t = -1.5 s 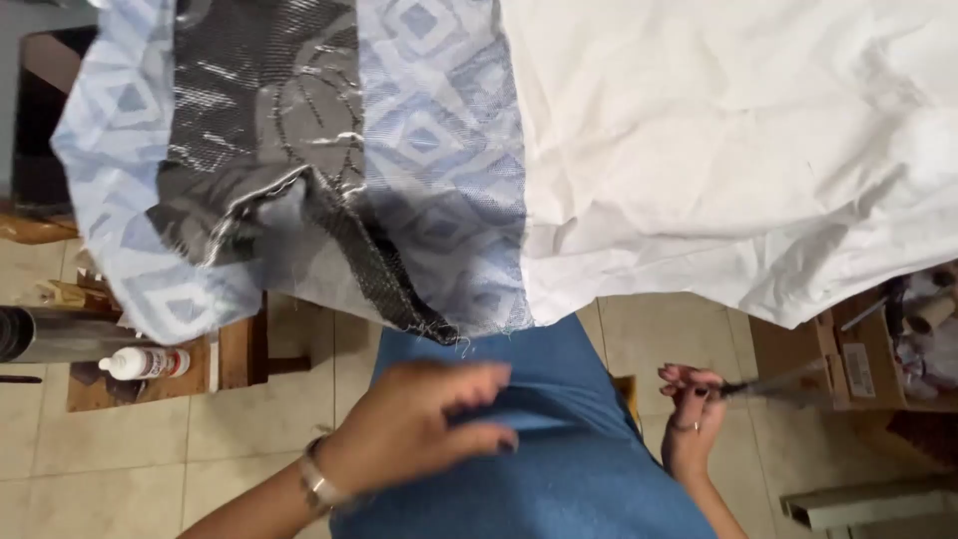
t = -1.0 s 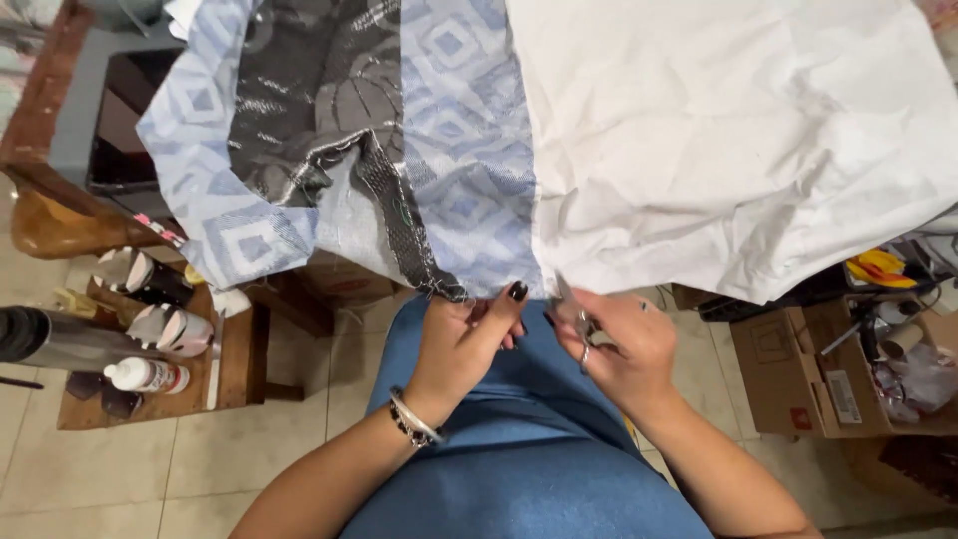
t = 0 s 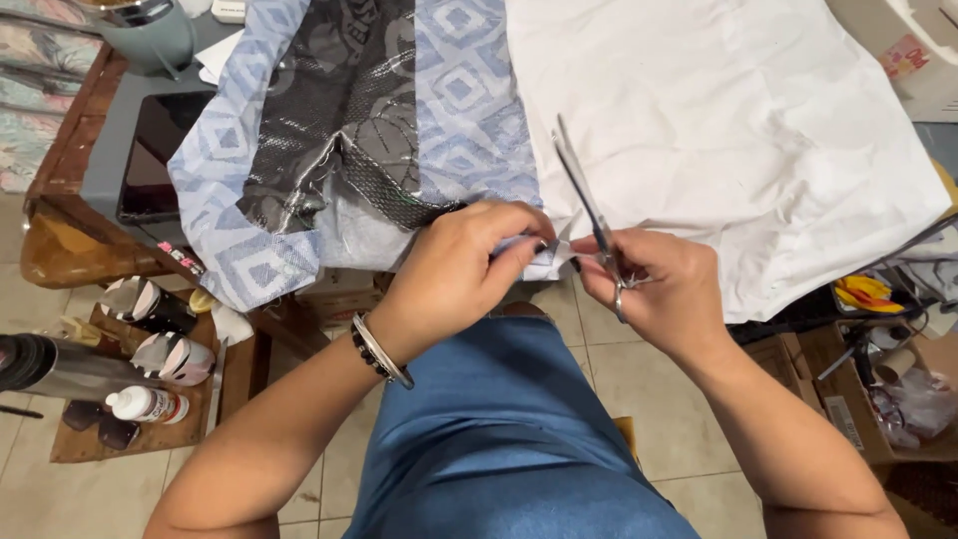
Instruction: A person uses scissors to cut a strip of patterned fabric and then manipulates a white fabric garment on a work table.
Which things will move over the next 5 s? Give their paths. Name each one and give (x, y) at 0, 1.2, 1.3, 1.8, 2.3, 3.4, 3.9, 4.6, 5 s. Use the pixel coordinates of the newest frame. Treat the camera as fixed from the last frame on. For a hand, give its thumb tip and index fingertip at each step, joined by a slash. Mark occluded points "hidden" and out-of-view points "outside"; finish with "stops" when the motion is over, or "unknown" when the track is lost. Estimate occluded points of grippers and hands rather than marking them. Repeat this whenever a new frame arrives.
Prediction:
metal scissors: (596, 225) (657, 190) (661, 178) (666, 179) (725, 268) (573, 374) (570, 385) (574, 406) (637, 310)
blue and black patterned fabric: (359, 127) (354, 133) (352, 120) (351, 120) (351, 120) (361, 134) (362, 141) (363, 158) (369, 166)
white fabric garment: (718, 142) (724, 147) (723, 141) (720, 123) (728, 143) stops
left hand: (536, 241)/(550, 230) (495, 217)/(525, 221) (515, 192)/(530, 191) (508, 223)/(548, 205) (550, 255)/(553, 254) (531, 305)/(538, 282) (521, 313)/(533, 291) (518, 329)/(528, 313) (527, 312)/(541, 309)
right hand: (572, 265)/(581, 246) (608, 239)/(608, 239) (614, 230)/(611, 221) (609, 237)/(614, 228) (662, 360)/(649, 333) (610, 456)/(573, 440) (608, 467)/(574, 451) (605, 486)/(581, 471) (572, 338)/(589, 294)

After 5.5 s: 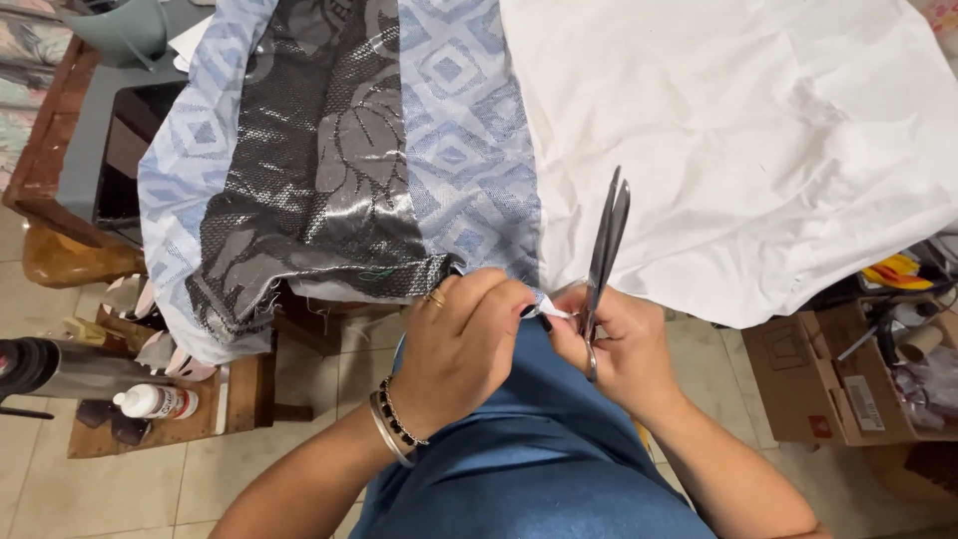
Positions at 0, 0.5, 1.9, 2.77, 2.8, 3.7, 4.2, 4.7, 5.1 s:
metal scissors: (597, 284) (606, 331) (581, 395) (567, 389) (567, 389) (556, 388) (572, 396) (584, 395) (621, 341)
blue and black patterned fabric: (344, 157) (343, 189) (340, 224) (333, 202) (331, 202) (332, 189) (337, 195) (334, 210) (344, 226)
white fabric garment: (733, 150) (710, 178) (650, 169) stops
left hand: (516, 300)/(526, 294) (539, 425)/(533, 401) (513, 307)/(512, 358) (511, 315)/(508, 331) (511, 314)/(509, 328) (498, 311)/(500, 338) (503, 317)/(505, 353) (502, 329)/(501, 368) (505, 332)/(506, 348)
right hand: (545, 322)/(559, 313) (553, 351)/(555, 337) (600, 478)/(576, 437) (585, 463)/(571, 433) (584, 463)/(571, 433) (551, 453)/(563, 431) (560, 458)/(587, 443) (575, 450)/(597, 428) (590, 408)/(566, 367)

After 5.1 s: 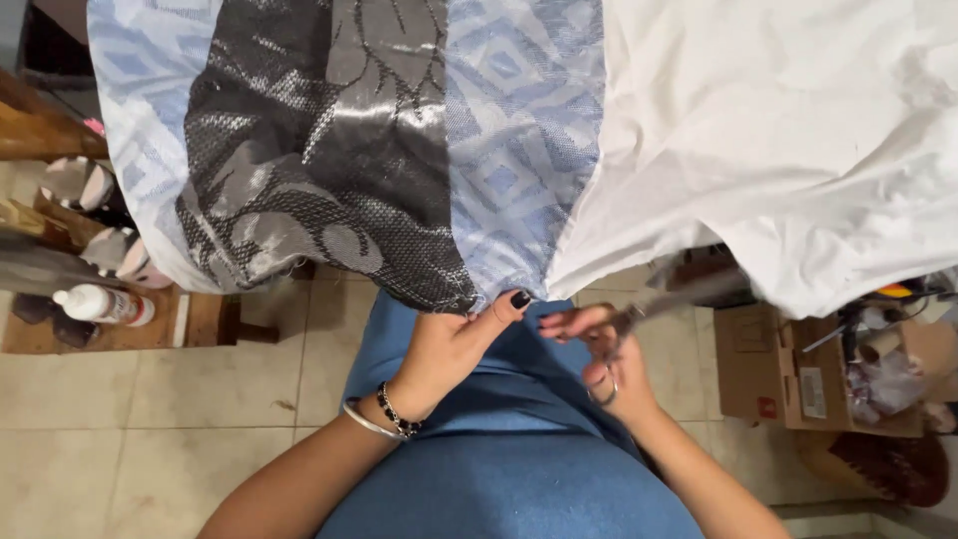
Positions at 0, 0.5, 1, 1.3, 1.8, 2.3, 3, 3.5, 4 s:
metal scissors: (636, 314) (665, 376) (661, 281) (680, 296) (671, 279) (676, 284) (685, 304) (740, 255) (657, 327)
blue and black patterned fabric: (344, 142) (341, 132) (342, 128) (342, 136) (337, 139) (344, 130) (359, 45) (355, 53) (352, 100)
white fabric garment: (771, 142) (771, 142) (774, 141) (754, 152) (753, 157) (765, 147) (849, 70) (798, 106) (798, 106)
left hand: (522, 292)/(518, 310) (530, 270)/(523, 238) (560, 283)/(532, 295) (530, 280)/(509, 253) (521, 282)/(520, 306) (526, 280)/(526, 280) (550, 300)/(537, 256) (554, 238)/(543, 291) (552, 280)/(538, 278)
right hand: (595, 381)/(570, 333) (594, 408)/(608, 364) (553, 296)/(590, 299) (562, 300)/(601, 307) (561, 295)/(601, 307) (565, 300)/(598, 305) (600, 309)/(606, 286) (642, 263)/(650, 258) (579, 327)/(594, 319)

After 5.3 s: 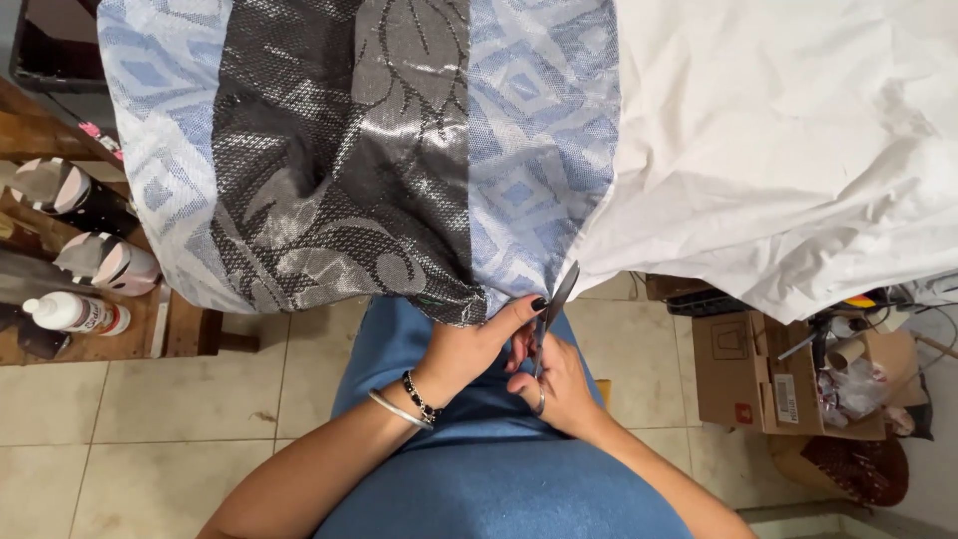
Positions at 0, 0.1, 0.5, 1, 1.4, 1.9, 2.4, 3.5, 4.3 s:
blue and black patterned fabric: (359, 150) (361, 151) (363, 148) (357, 147) (356, 135) (366, 126) (364, 132) stops
left hand: (539, 308)/(524, 315) (535, 301)/(516, 272) (537, 305)/(519, 343) (536, 308)/(516, 348) (526, 314)/(515, 330) (531, 317)/(527, 294) (529, 316)/(519, 348) (554, 313)/(525, 365) (552, 307)/(527, 361)
right hand: (510, 391)/(517, 358) (507, 386)/(521, 362) (512, 398)/(522, 350) (511, 406)/(520, 359) (513, 387)/(521, 357) (507, 374)/(528, 372) (521, 388)/(524, 367) (535, 411)/(518, 366) (525, 398)/(526, 369)

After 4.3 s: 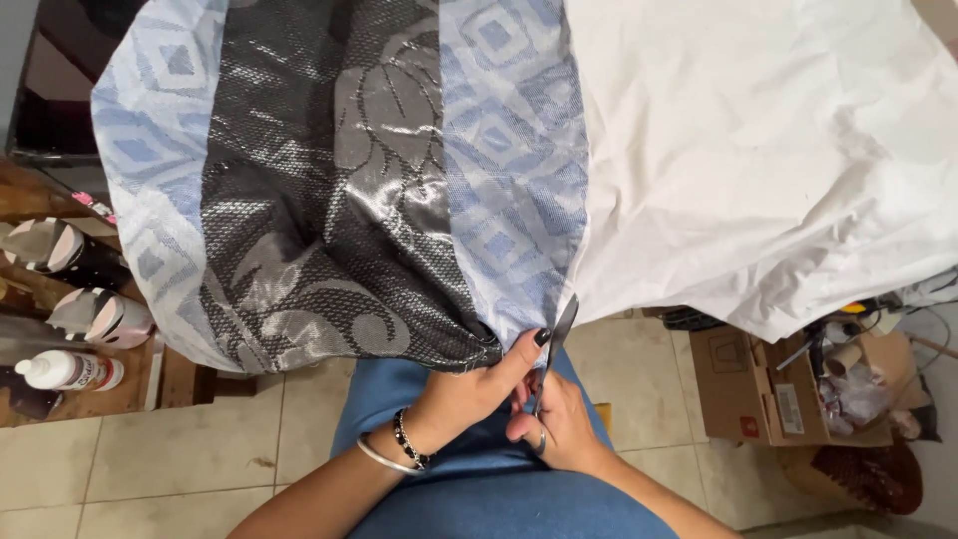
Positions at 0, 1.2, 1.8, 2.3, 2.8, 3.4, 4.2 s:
metal scissors: (549, 356) (556, 350) (564, 336) (623, 340) (668, 395) (594, 362) (579, 352)
blue and black patterned fabric: (341, 180) (344, 164) (345, 139) (364, 139) (403, 153) (372, 164) (343, 164)
left hand: (539, 340)/(519, 394) (535, 354)/(530, 384) (538, 361)/(541, 382) (555, 375)/(566, 385) (558, 407)/(526, 333) (532, 402)/(526, 346) (494, 398)/(482, 351)
right hand: (521, 431)/(522, 400) (527, 416)/(531, 395) (541, 415)/(537, 398) (645, 447)/(582, 414) (704, 517)/(624, 459) (603, 452)/(564, 424) (563, 421)/(553, 422)

